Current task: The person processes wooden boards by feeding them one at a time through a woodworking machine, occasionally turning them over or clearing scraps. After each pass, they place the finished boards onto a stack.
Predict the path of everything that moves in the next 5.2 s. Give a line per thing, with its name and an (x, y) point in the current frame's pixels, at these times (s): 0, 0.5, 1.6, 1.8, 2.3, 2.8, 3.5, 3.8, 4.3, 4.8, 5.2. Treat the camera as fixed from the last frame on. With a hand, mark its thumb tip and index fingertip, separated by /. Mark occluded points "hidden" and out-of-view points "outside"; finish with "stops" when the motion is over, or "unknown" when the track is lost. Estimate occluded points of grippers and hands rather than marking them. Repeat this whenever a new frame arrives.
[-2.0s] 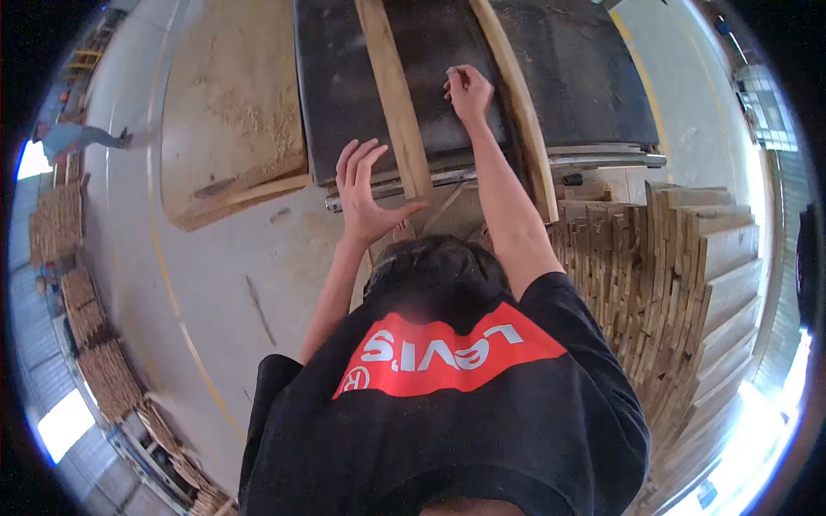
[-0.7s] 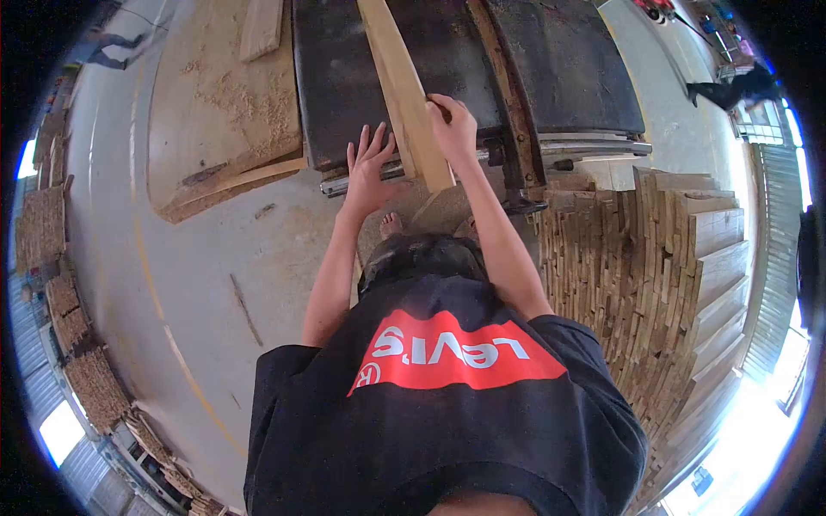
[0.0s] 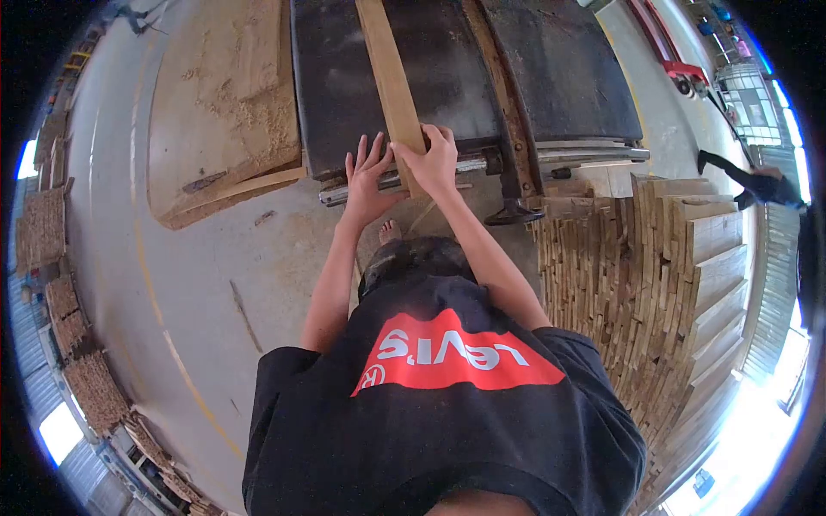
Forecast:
long narrow pale wood strip: (391, 84) (419, 81) (481, 80) (480, 76) (508, 86) (506, 76) stops
narrow tan wooden plank: (390, 87) (390, 87) (357, 48) (359, 52) (359, 55) (367, 58) outside stops
medium-width orange-brown board: (262, 49) (262, 49) (262, 49) (262, 49) (262, 49) (262, 49) (262, 49) (262, 49) (262, 31) (364, 59) (428, 121)
left hand: (404, 196)/(394, 145) (420, 200)/(397, 143) (393, 119)/(351, 91) (393, 119)/(352, 92) (392, 119)/(355, 93) (352, 118)/(343, 104) (341, 116)/(328, 108) (360, 130)/(339, 111) (351, 125)/(333, 109) (342, 119)/(336, 113) (344, 119)/(338, 113)
right hand: (396, 144)/(420, 126) (442, 146)/(455, 138) (507, 150)/(517, 133) (498, 163)/(512, 132) (528, 165)/(542, 140) (384, 156)/(368, 113) (257, 34)/(256, 18) (232, 103)/(250, 61) (242, 87)/(253, 50) (452, 91)/(404, 83) (516, 199)/(482, 178)

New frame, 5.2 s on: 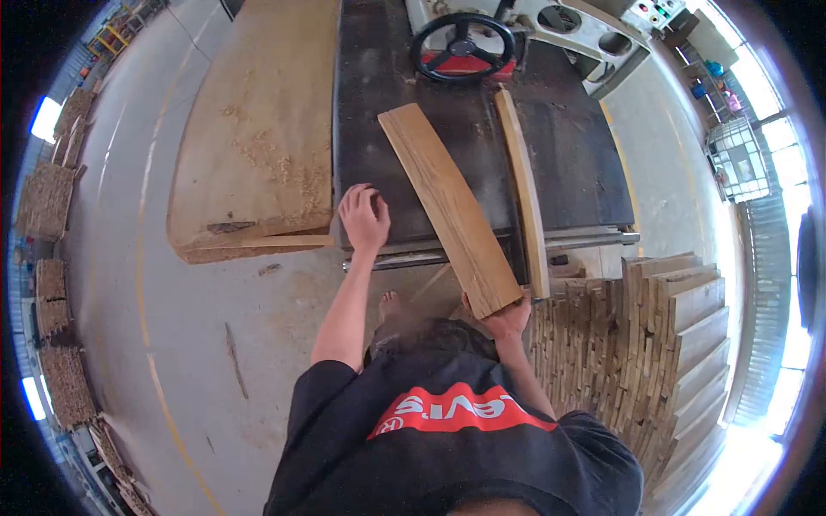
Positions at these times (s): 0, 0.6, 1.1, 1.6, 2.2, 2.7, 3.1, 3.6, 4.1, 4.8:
long narrow pale wood strip: (525, 183) (525, 183) (521, 171) (482, 197) (495, 174) (496, 164) (496, 164) (494, 163) (494, 164) (482, 223)
medium-width orange-brown board: (450, 209) (450, 202) (455, 208) (473, 205) (495, 178) (502, 139) (480, 120) (486, 104) (486, 104) hidden
left hand: (379, 197)/(374, 191) (468, 314)/(436, 244) (461, 321)/(440, 248) (450, 313)/(443, 246) (475, 297)/(463, 229) (468, 221)/(450, 151) (461, 177)/(441, 117) (433, 179)/(412, 158) (424, 177)/(419, 177) (426, 179)/(422, 177)
right hand: (522, 286)/(493, 266) (490, 300)/(486, 298) (531, 240)/(542, 232) (505, 248)/(513, 231) (488, 241)/(496, 219) (501, 236)/(509, 215) (488, 244)/(513, 210) (492, 267)/(501, 234) (505, 256)/(512, 227) (497, 259)/(488, 259)

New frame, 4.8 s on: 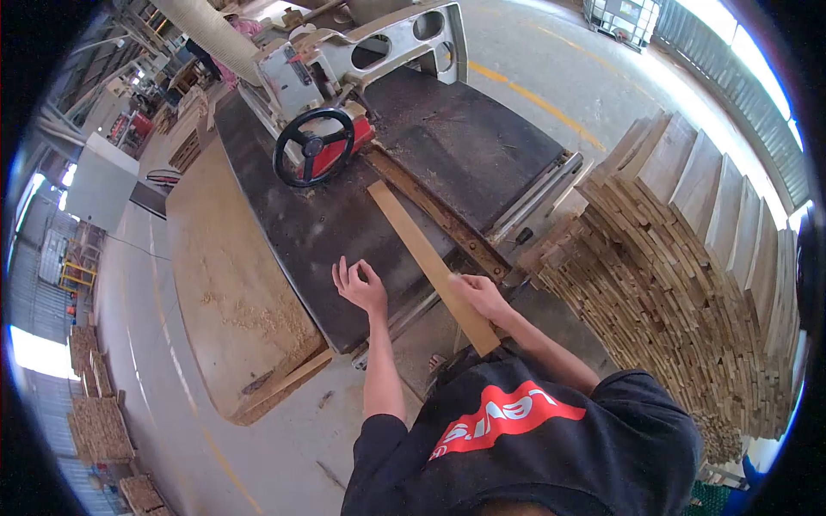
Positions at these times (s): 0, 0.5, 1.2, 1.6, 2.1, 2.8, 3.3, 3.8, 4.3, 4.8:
long narrow pale wood strip: (430, 262) (445, 218) (451, 209) stops
wide brown board with pale edges: hidden hidden (769, 260) (769, 260) (768, 262) (750, 264) (731, 241) (418, 267) (387, 269) (387, 230)
left hand: (362, 262)/(360, 263) (362, 260)/(360, 264) (365, 259)/(361, 263) (373, 259)/(369, 262) (378, 257)/(372, 257) (382, 261)/(376, 260) (381, 256)/(376, 256) (410, 322)/(391, 306) (468, 354)/(391, 309) (443, 325)/(397, 272)
right hand: (450, 283)/(450, 287) (468, 268)/(470, 234) (588, 244)/(596, 238) (734, 248)/(748, 245) (748, 285)/(754, 298) (723, 307)/(743, 287) (786, 350)/(788, 346) (525, 259)/(524, 252) (475, 300)/(472, 311) (466, 286)/(461, 296)

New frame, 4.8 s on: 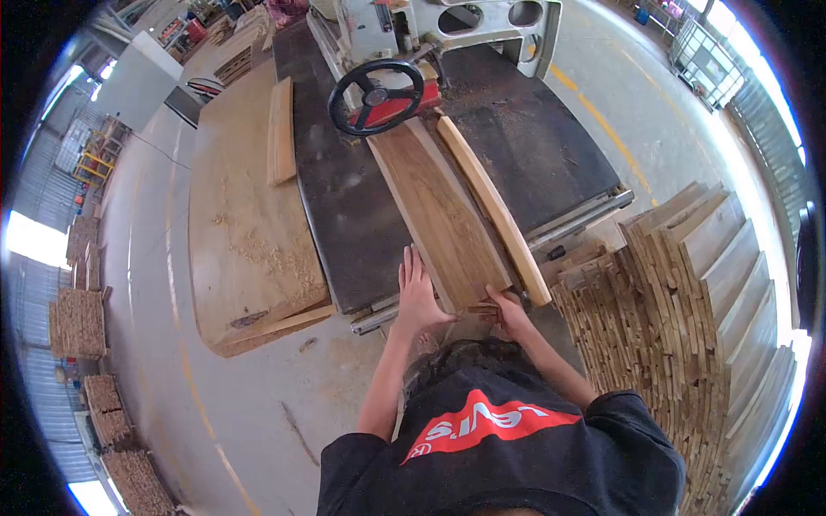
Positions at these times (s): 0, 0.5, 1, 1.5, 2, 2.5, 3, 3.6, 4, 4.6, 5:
medium-width orange-brown board: (281, 132) (281, 132) (281, 132) (281, 132) (256, 126) (251, 266) (311, 304) (396, 261) (435, 237) (449, 208) (434, 184)
wide brown board with pale edges: (439, 213) (423, 186) (388, 160) (355, 117) stops
left hand: (456, 317)/(426, 251) (436, 275)/(408, 209) (392, 230)/(365, 211) (300, 208)/(262, 205) (313, 199)/(279, 206) (315, 304)/(344, 274) (351, 313)/(368, 289) (442, 301)/(436, 294) (487, 316)/(449, 281) (497, 288)/(459, 252) (468, 228)/(436, 208)
right hand: (489, 285)/(480, 292) (466, 239)/(464, 255) (439, 188)/(443, 200) (409, 179)/(414, 199) (406, 176)/(413, 194) (407, 185)/(415, 195) (428, 211)/(426, 214) (460, 335)/(451, 300) (487, 329)/(486, 328) (497, 294)/(485, 311) (473, 241)/(466, 255)

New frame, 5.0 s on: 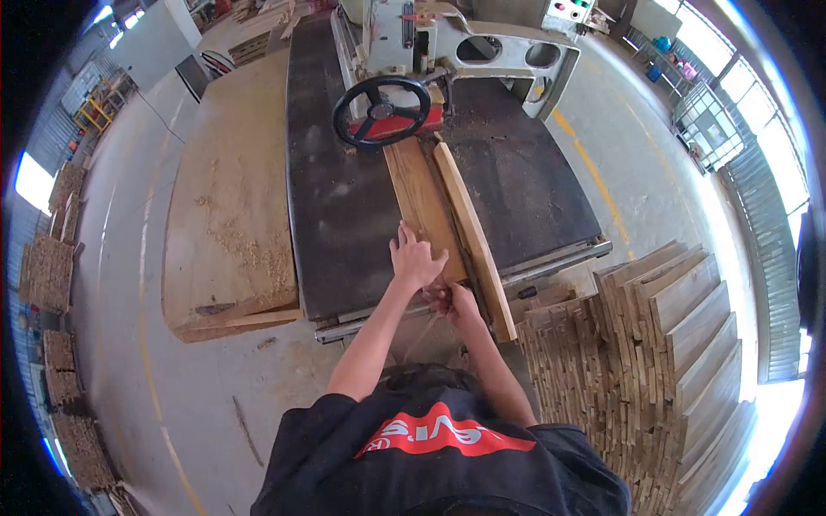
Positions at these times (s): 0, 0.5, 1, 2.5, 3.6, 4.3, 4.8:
medium-width orange-brown board: (422, 209) (414, 184) (415, 168) hidden hidden hidden hidden
wide golden wooden board: hidden hidden hidden (719, 399) (708, 416) (539, 265) (393, 282)
left hand: (446, 257)/(418, 232) (402, 241)/(369, 220) (410, 242)/(380, 219) (407, 243)/(378, 222) (407, 242)/(379, 221) (397, 248)/(388, 239) (434, 385)/(373, 326)
right hand: (449, 269)/(440, 282) (430, 221)/(420, 232) (457, 306)/(443, 315) (688, 413)/(698, 412) (690, 438)/(700, 444) (623, 345)/(633, 318) (463, 340)/(466, 314)

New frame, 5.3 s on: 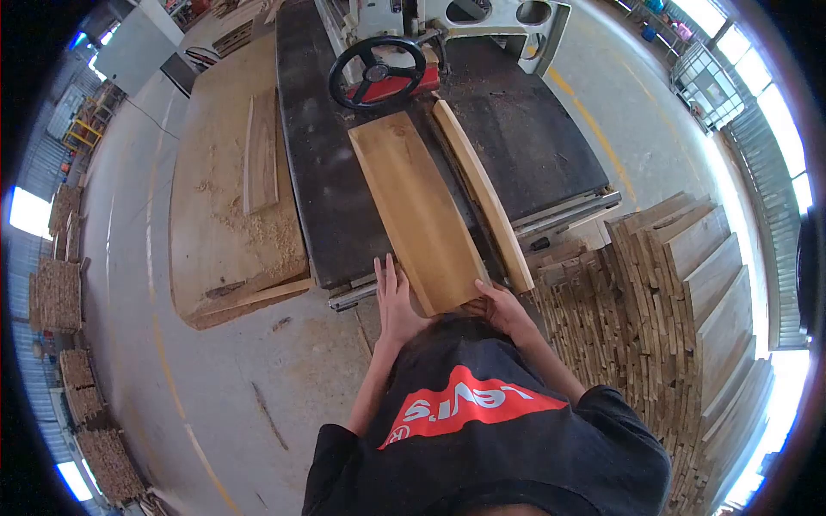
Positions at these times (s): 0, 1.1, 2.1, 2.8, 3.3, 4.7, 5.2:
wide brown board with pale edges: (261, 152) (261, 152) (259, 145) (287, 244) (305, 279) (438, 194) (429, 171)
wide golden wooden board: (416, 213) (409, 160) (388, 119) hidden hidden hidden hidden
left hand: (443, 311)/(403, 263) (416, 226)/(391, 173) (280, 183)/(249, 180) (296, 292)/(322, 257) (335, 340)/(351, 323) (459, 297)/(448, 250) (438, 240)/(423, 197)
right hand: (477, 281)/(469, 280) (449, 200)/(442, 211) (403, 152)/(412, 164) (404, 156)/(408, 165) (424, 190)/(424, 192) (478, 278)/(473, 294) (455, 218)/(447, 235)

